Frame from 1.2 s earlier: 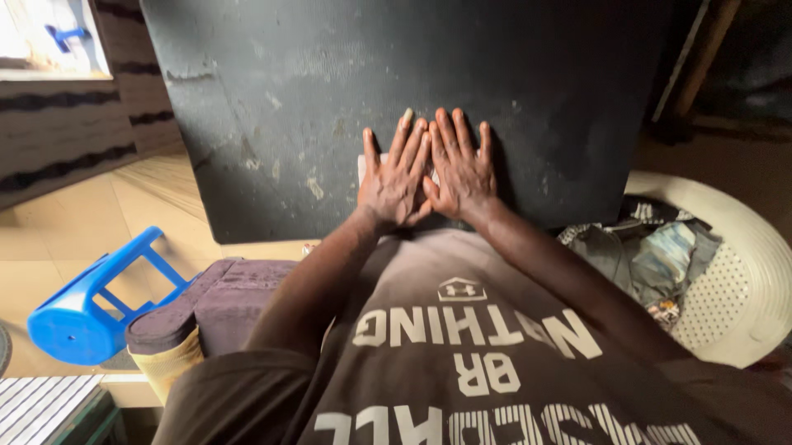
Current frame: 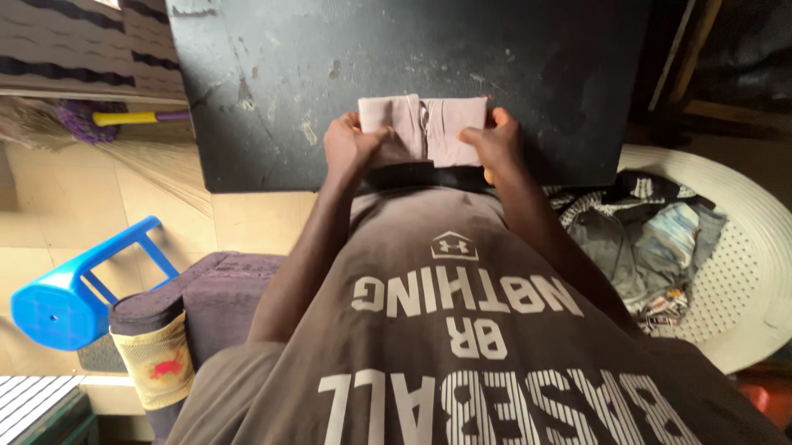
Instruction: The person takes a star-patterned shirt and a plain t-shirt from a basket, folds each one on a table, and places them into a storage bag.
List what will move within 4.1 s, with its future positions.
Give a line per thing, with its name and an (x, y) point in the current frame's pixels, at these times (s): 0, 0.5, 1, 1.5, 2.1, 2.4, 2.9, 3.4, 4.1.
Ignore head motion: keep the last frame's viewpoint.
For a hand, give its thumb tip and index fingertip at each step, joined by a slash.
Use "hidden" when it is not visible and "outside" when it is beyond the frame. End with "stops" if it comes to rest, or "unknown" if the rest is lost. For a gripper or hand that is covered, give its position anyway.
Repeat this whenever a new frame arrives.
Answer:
pale pink folded t-shirt: (423, 131) (420, 129) (468, 148) (442, 140) (426, 225) (442, 273) (498, 344) (472, 365) (384, 371)
left hand: (384, 129)/(368, 126) (418, 135)/(405, 114) (470, 167)/(464, 136) (443, 152)/(436, 135) (421, 234)/(419, 211) (422, 290)/(441, 261) (474, 361)/(491, 340) (457, 362)/(470, 354) (413, 368)/(419, 362)
right hand: (461, 131)/(474, 113) (455, 145)/(446, 109) (470, 129)/(481, 128) (471, 132)/(477, 134) (470, 228)/(457, 225) (488, 284)/(469, 287) (517, 360)/(509, 359) (457, 374)/(459, 368) (376, 372)/(371, 365)

